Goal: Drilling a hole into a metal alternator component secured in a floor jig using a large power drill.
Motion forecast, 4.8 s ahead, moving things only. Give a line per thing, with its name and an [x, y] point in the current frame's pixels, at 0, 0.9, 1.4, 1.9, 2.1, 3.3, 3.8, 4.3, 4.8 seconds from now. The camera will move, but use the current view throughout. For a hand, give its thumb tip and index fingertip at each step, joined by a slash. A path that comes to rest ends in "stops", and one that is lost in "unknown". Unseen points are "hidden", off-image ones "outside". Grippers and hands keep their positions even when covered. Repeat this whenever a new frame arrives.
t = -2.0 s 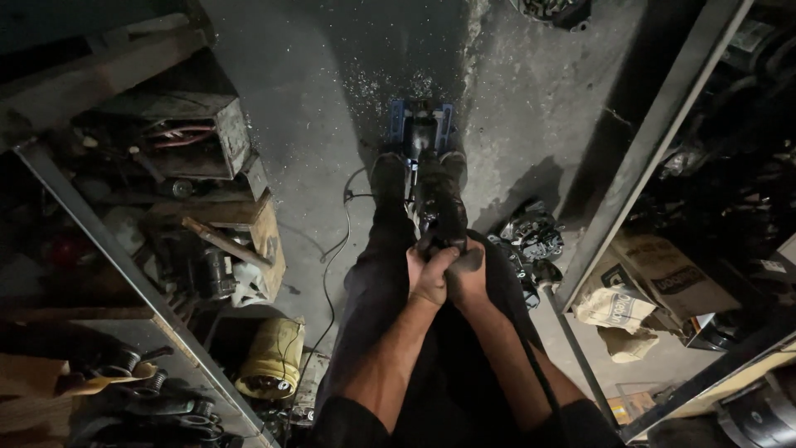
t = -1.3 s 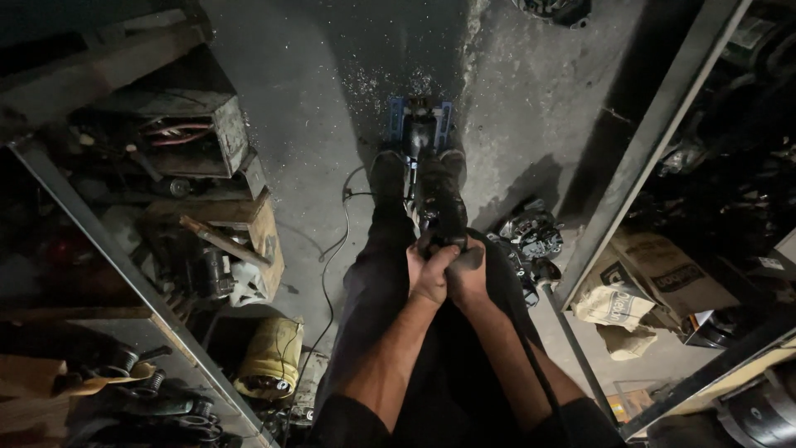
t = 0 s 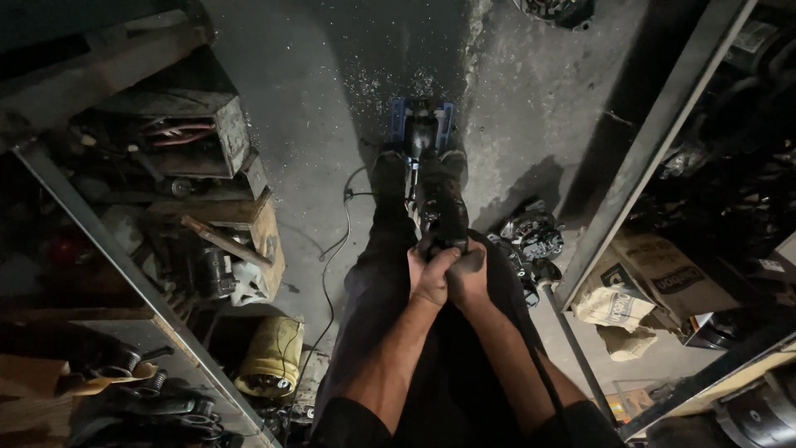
left hand: [453, 251]/[455, 242] [453, 249]/[455, 238] [453, 249]/[454, 237] [452, 249]/[455, 238] [451, 249]/[454, 238] [451, 250]/[450, 236] [474, 264]/[446, 225] [464, 253]/[451, 226] [461, 252]/[451, 228]

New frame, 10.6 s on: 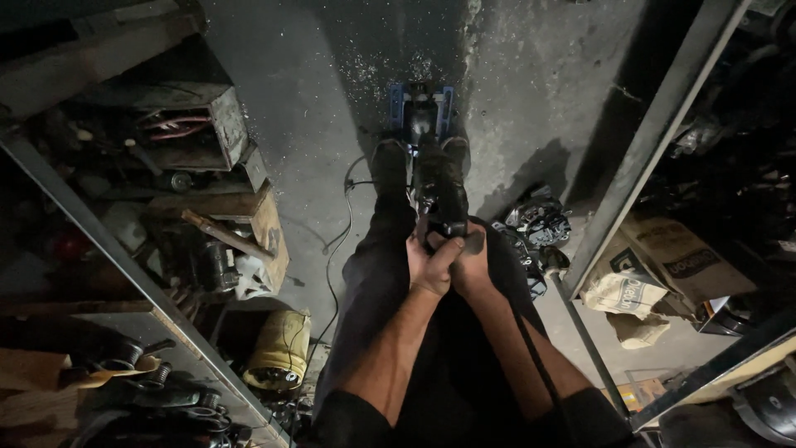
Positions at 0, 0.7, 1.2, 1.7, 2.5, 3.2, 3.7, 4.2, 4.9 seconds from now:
left hand: [457, 240]/[451, 215] [457, 241]/[451, 214] [457, 239]/[450, 214] [458, 240]/[449, 212] [455, 240]/[448, 212] [454, 235]/[448, 213] [450, 228]/[445, 209] [450, 225]/[444, 204] [453, 221]/[446, 205]
right hand: [439, 233]/[438, 237] [435, 233]/[440, 238] [433, 231]/[440, 236] [431, 235]/[440, 237] [434, 234]/[442, 236] [433, 236]/[436, 235] [430, 229]/[436, 224] [429, 228]/[438, 222] [433, 220]/[434, 214]

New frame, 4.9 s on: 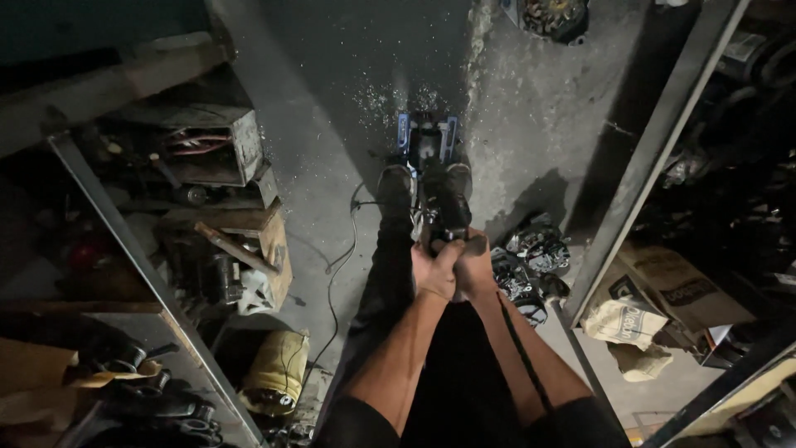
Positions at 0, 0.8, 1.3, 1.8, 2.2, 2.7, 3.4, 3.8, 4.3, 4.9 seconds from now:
right hand: [439, 243]/[441, 238] [438, 246]/[443, 247] [436, 248]/[441, 245] [437, 246]/[442, 246] [438, 249]/[444, 250] [437, 252]/[445, 248] [438, 249]/[444, 246] [438, 252]/[449, 254] [437, 250]/[446, 247] [438, 250]/[446, 247]

